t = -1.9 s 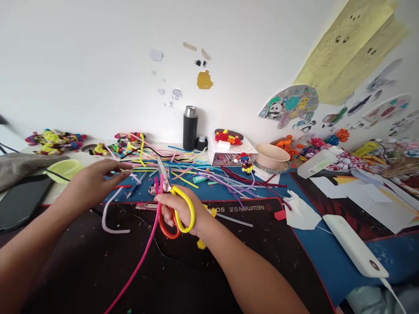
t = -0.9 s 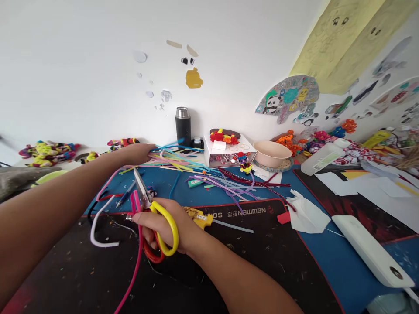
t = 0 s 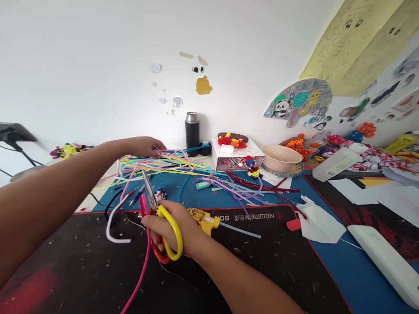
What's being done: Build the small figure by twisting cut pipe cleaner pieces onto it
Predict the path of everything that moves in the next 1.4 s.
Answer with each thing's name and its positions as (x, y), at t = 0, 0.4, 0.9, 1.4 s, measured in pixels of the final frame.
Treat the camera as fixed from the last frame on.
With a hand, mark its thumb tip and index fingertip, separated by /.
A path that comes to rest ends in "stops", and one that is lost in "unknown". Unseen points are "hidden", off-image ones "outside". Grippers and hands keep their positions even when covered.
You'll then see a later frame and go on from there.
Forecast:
long pink pipe cleaner: (147, 260) (145, 261) (144, 265) (139, 272)
bunch of multicolored pipe cleaners: (165, 161) (168, 163) (167, 161) (166, 153)
left hand: (160, 156)/(164, 151) (156, 171)/(161, 156) (157, 162)/(158, 160) (154, 147)/(157, 145)
right hand: (127, 222)/(150, 222) (134, 225)/(146, 224) (134, 230)/(147, 227) (128, 230)/(146, 227)

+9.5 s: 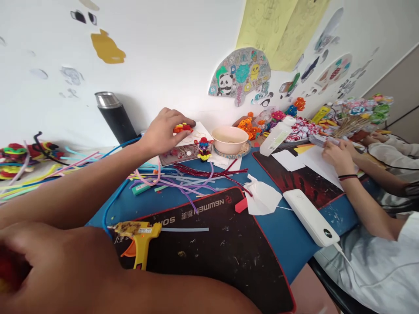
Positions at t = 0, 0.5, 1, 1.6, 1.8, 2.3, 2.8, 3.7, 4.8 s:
scissors with red and yellow handles: hidden (29, 239) (14, 257) (25, 249) (20, 237) (41, 244) (39, 249) (24, 252) (31, 252)
short pink pipe cleaner piece: hidden outside outside outside outside (23, 238) (25, 249) outside outside

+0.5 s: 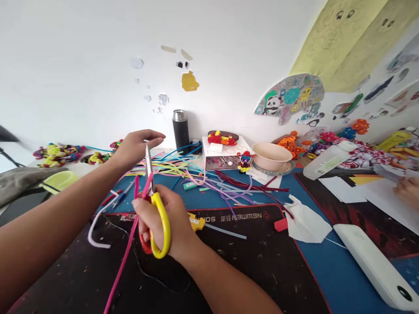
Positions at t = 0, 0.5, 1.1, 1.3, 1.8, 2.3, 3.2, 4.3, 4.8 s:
scissors with red and yellow handles: (154, 199) (142, 208) (138, 206) (137, 198) (139, 207) (138, 209) stops
long pink pipe cleaner: (128, 246) (109, 265) (107, 258) (109, 251) (120, 253) (113, 262) (111, 262) (121, 261) (120, 263)
short pink pipe cleaner piece: (137, 187) (129, 198) (117, 196) (113, 191) (133, 200) (135, 207) (117, 190) (115, 192) (115, 193)
right hand: (113, 200)/(137, 206) (106, 213)/(133, 215) (107, 208)/(130, 213) (108, 200)/(130, 206) (116, 219)/(132, 217) (119, 224)/(133, 222) (105, 214)/(129, 214) (117, 214)/(130, 217) (111, 217)/(128, 219)

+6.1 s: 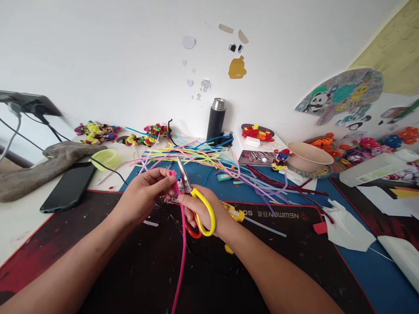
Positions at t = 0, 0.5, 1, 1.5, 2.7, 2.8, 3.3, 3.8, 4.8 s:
short pink pipe cleaner piece: (172, 176) (157, 166) (171, 182) (171, 180) (172, 179) (172, 179) (172, 180) (173, 180) (167, 177)
left hand: (182, 178)/(174, 181) (166, 167)/(159, 173) (174, 178)/(168, 179) (175, 180)/(172, 181) (177, 181)/(174, 181) (177, 181)/(174, 181) (178, 183)/(175, 181) (178, 183)/(176, 182) (173, 177)/(169, 179)

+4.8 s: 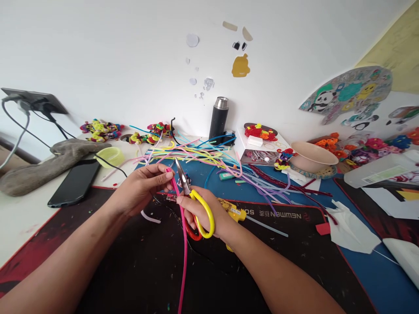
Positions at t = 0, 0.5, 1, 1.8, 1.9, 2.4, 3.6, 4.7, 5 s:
scissors with red and yellow handles: (190, 197) (193, 195) (199, 189) (177, 211) (178, 211) (180, 208) (181, 206) (185, 205) (185, 204)
long pink pipe cleaner: (185, 242) (189, 237) (137, 133) (172, 158) (173, 157) (178, 161) (193, 172) (200, 172) (200, 171)
short pink pipe cleaner piece: (170, 174) (163, 168) (71, 139) (121, 148) (118, 148) (123, 149) (154, 165) (160, 169) (160, 169)
left hand: (176, 175)/(172, 176) (170, 169)/(165, 171) (89, 131)/(93, 148) (126, 141)/(117, 150) (128, 141)/(118, 151) (131, 144)/(122, 152) (159, 162)/(150, 163) (167, 167)/(162, 169) (167, 167)/(162, 168)
right hand: (170, 197)/(182, 203) (173, 194)/(185, 201) (181, 185)/(188, 192) (168, 212)/(161, 216) (170, 212)/(160, 214) (173, 199)/(162, 212) (174, 197)/(163, 211) (177, 191)/(166, 208) (178, 190)/(165, 207)

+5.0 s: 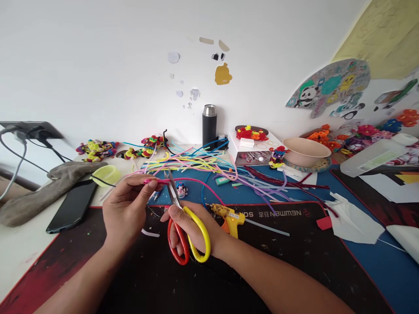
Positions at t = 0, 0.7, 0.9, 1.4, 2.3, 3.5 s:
scissors with red and yellow handles: (179, 215) (182, 212) (182, 213) (181, 214) (183, 216) (196, 198)
long pink pipe cleaner: (192, 180) (195, 180) (195, 181) (195, 182) (200, 188) (207, 188)
short pink pipe cleaner piece: (151, 182) (154, 183) (153, 182) (154, 183) (160, 185) (151, 176)
left hand: (158, 180)/(154, 181) (160, 181)/(156, 182) (159, 181)/(154, 182) (161, 180)/(155, 182) (167, 183)/(161, 187) (156, 174)/(150, 176)
right hand: (169, 202)/(161, 220) (172, 198)/(167, 220) (172, 199)/(168, 220) (171, 200)/(168, 223) (168, 202)/(170, 227) (178, 186)/(180, 206)

